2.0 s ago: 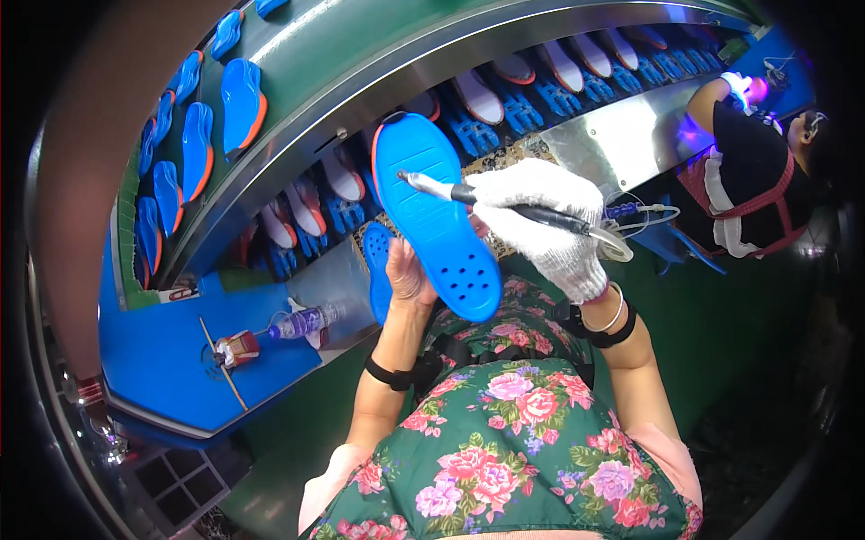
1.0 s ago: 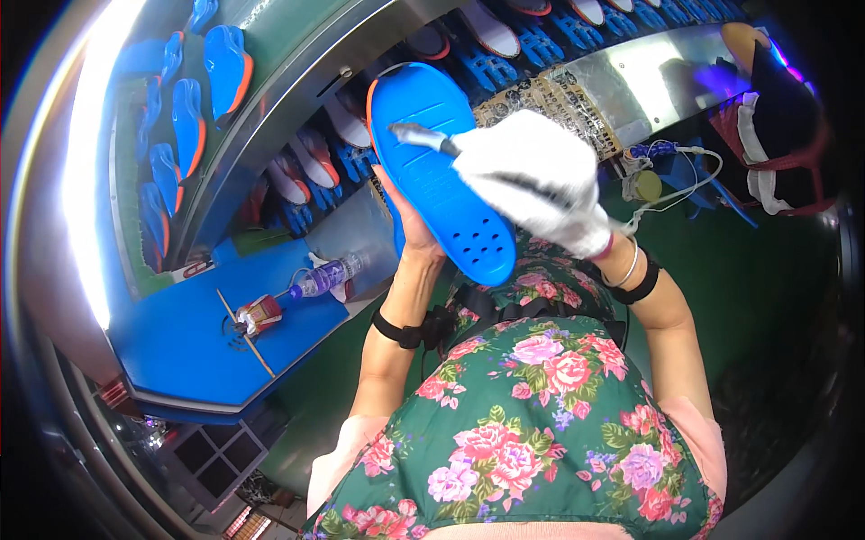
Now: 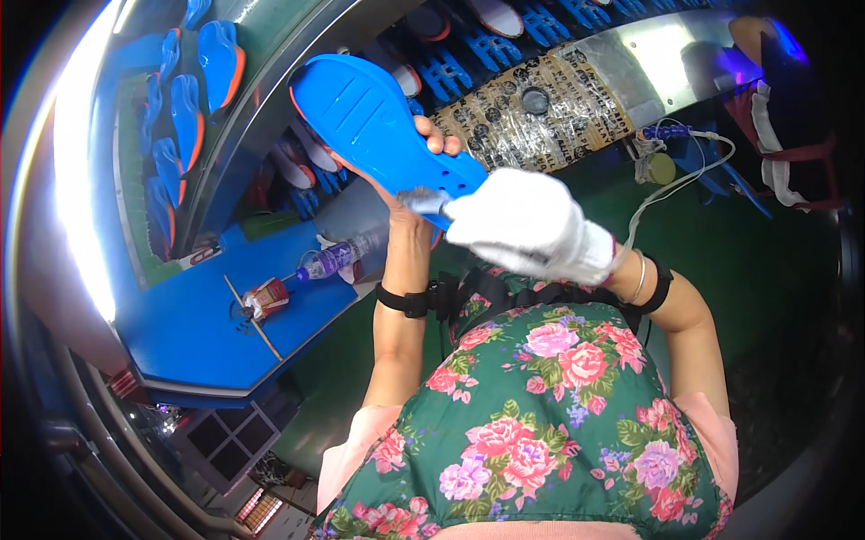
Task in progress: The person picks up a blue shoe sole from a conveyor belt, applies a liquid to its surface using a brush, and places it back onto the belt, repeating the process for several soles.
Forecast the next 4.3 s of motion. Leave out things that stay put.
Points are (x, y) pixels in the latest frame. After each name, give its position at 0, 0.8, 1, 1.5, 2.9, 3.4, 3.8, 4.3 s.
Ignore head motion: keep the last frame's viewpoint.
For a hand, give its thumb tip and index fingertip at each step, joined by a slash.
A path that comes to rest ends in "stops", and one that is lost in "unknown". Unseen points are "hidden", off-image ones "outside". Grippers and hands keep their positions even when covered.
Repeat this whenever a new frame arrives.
glue brush with feed tube: (466, 216) (486, 236) (510, 204) (553, 182) (507, 133) (481, 199) (493, 229) (492, 230)
blue shoe sole with orange edge: (383, 139) (441, 139) (430, 138) (469, 150) (441, 126) (408, 99) (405, 113) (433, 111)
left hand: (330, 160)/(416, 121) (367, 106)/(463, 111) (379, 125)/(455, 116) (420, 157)/(476, 144) (409, 141)/(471, 97) (370, 128)/(453, 70) (353, 141)/(443, 79) (372, 142)/(480, 107)
right hand: (476, 242)/(458, 231) (486, 260)/(471, 258) (503, 215)/(495, 199) (533, 190)/(530, 175) (502, 169)/(496, 149) (489, 220)/(474, 206) (496, 233)/(490, 225) (501, 255)/(490, 246)

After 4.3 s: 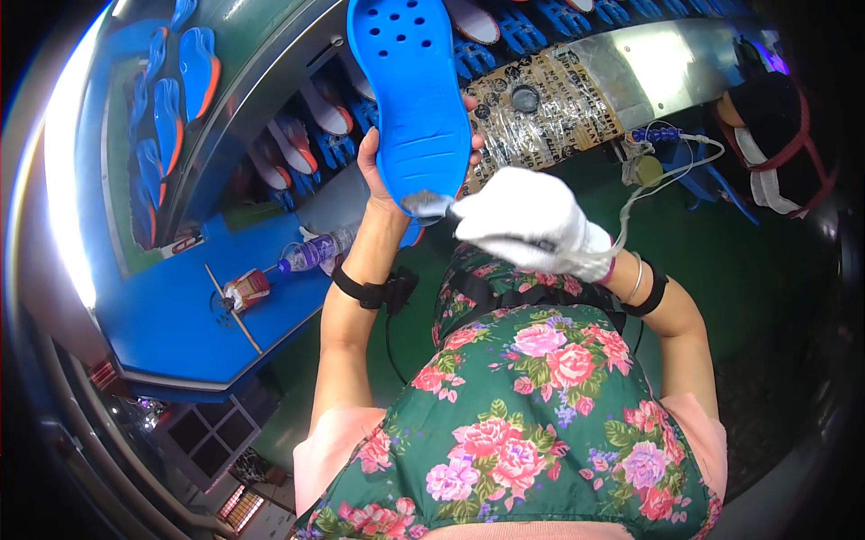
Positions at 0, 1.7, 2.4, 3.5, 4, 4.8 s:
glue brush with feed tube: (470, 219) (476, 157) (509, 148) (527, 175) (575, 178) (552, 89)
blue shoe sole with orange edge: (415, 101) (439, 118) (252, 38) (216, 22) stops
blue shoe sole with orange edge: hidden hidden hidden outside (324, 2) (494, 140)
left hand: (353, 130)/(463, 98) (394, 122)/(460, 111) (187, 94)/(263, 6) outside (306, 64)/(279, 53) (403, 120)/(494, 81)
right hand: (479, 244)/(468, 234) (479, 189)/(465, 177) (510, 161)/(503, 145) (523, 179)/(518, 168) (565, 181)/(560, 168) (548, 101)/(540, 70)

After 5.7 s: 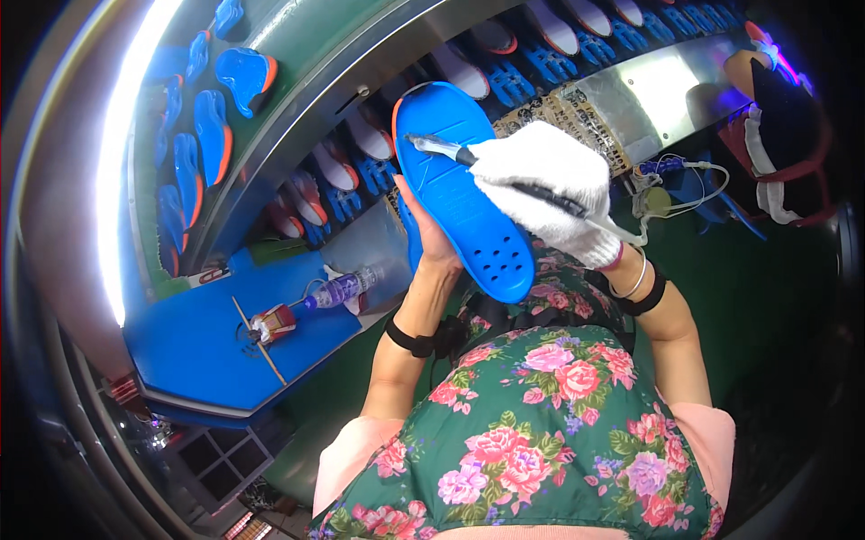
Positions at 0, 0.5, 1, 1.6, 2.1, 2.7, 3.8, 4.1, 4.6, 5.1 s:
glue brush with feed tube: (487, 165) (478, 241) (498, 235) (502, 286) (520, 248) (491, 99) (507, 151) (500, 169) (483, 257) (499, 231)
blue shoe sole with orange edge: (459, 189) (435, 179) (411, 179) (438, 169) (442, 142) (415, 90) (476, 184) (448, 175) (418, 163) (427, 154)
left hand: (389, 177)/(448, 143) (366, 182)/(450, 145) (354, 189)/(435, 146) (362, 153)/(466, 134) (365, 100)/(471, 96) (344, 133)/(415, 80) (447, 201)/(492, 174) (416, 190)/(472, 153) (386, 190)/(473, 141) (377, 185)/(463, 138)
right hand: (490, 197)/(480, 179) (486, 261)/(472, 247) (500, 262)/(491, 249) (511, 301)/(497, 294) (523, 250)/(512, 236) (532, 95)/(509, 75) (521, 190)/(510, 158) (504, 206)/(495, 188) (487, 271)/(471, 260) (500, 259)/(496, 248)

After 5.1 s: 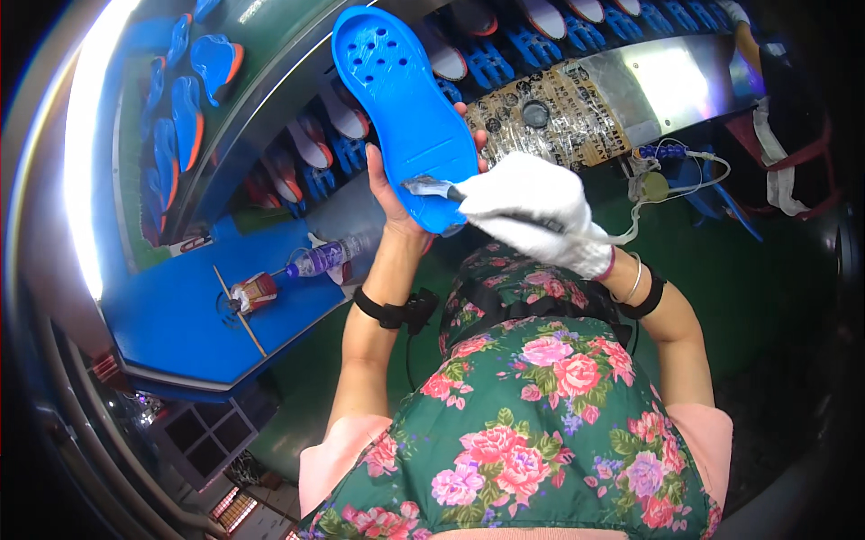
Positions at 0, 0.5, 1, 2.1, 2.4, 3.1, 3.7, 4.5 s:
glue brush with feed tube: (476, 200) (479, 266) (484, 260) (547, 80) (496, 240) (527, 177) (561, 173) (622, 157)
blue shoe sole with orange edge: (406, 119) (441, 121) (483, 132) (477, 147) (445, 128) (244, 24) stops
blue shoe sole with orange edge: hidden hidden hidden hidden hidden hidden outside (439, 92)
left hand: (351, 150)/(445, 104) (376, 139)/(481, 116) (407, 130)/(493, 132) (426, 153)/(500, 144) (399, 142)/(478, 125) (242, 59)/(307, 14) outside (430, 97)/(445, 85)
right hand: (476, 230)/(470, 218) (489, 277)/(482, 269) (499, 280)/(486, 270) (533, 101)/(524, 82) (499, 244)/(486, 236) (531, 181)/(523, 165) (556, 174)/(553, 161) (615, 164)/(609, 143)

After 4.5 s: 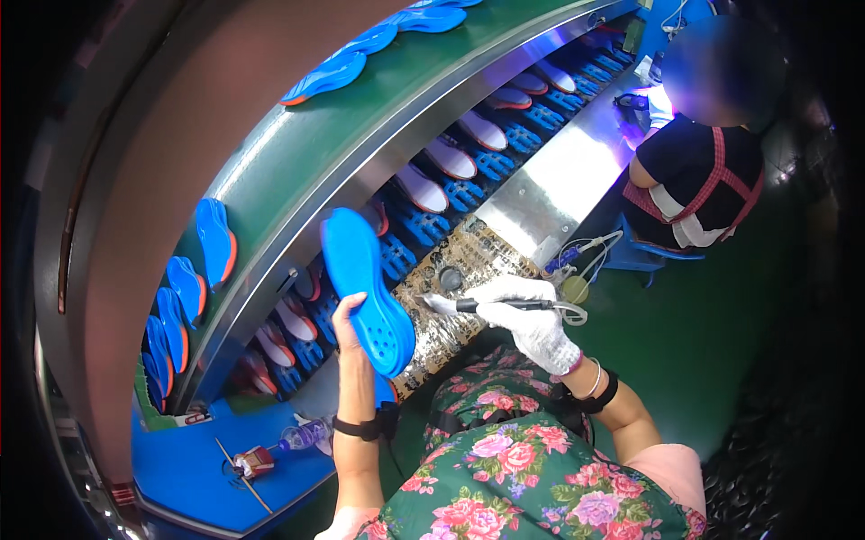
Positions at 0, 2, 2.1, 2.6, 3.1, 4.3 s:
glue brush with feed tube: (487, 305) (416, 363) (409, 384) (423, 383) (421, 412) (449, 341)
blue shoe sole with orange edge: (365, 290) (368, 340) (359, 329) (348, 338) (369, 333) (408, 315)
left hand: (358, 297)/(369, 282) (317, 351)/(386, 316) (317, 348)/(387, 319) (303, 349)/(360, 314) (312, 322)/(382, 297) (367, 345)/(418, 307)
right hand: (484, 312)/(474, 300) (424, 391)/(408, 382) (422, 400)/(407, 394) (430, 403)/(418, 395) (433, 420)/(421, 417) (449, 348)/(446, 341)

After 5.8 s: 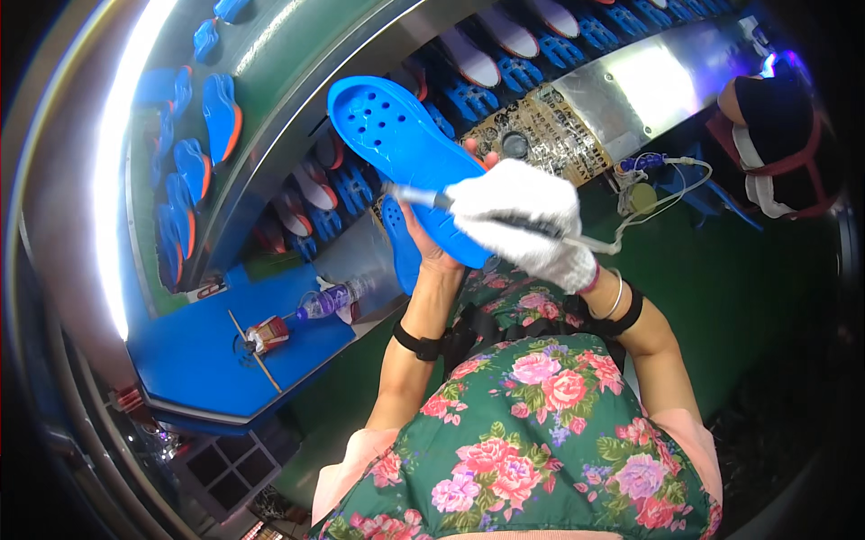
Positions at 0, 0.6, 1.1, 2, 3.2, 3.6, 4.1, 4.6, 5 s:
glue brush with feed tube: (466, 209) (463, 272) (476, 268) (462, 310) (472, 261) (509, 218) (492, 221) (522, 197) (573, 192)
blue shoe sole with orange edge: (411, 165) (399, 181) (409, 193) (443, 211) (386, 174) (233, 118) (246, 94) (251, 35) (251, 35)
left hand: (381, 189)/(455, 139) (360, 200)/(441, 149) (362, 206)/(447, 168) (388, 187)/(464, 183) (355, 187)/(433, 154) (209, 166)/(278, 78) (233, 126)/(271, 71) outside outside
right hand: (473, 220)/(464, 201) (465, 281)/(456, 271) (474, 287)/(466, 280) (477, 322)/(461, 318) (472, 270)/(463, 259) (513, 226)/(503, 208) (489, 225)/(482, 214) (521, 204)/(516, 192) (567, 197)/(562, 186)

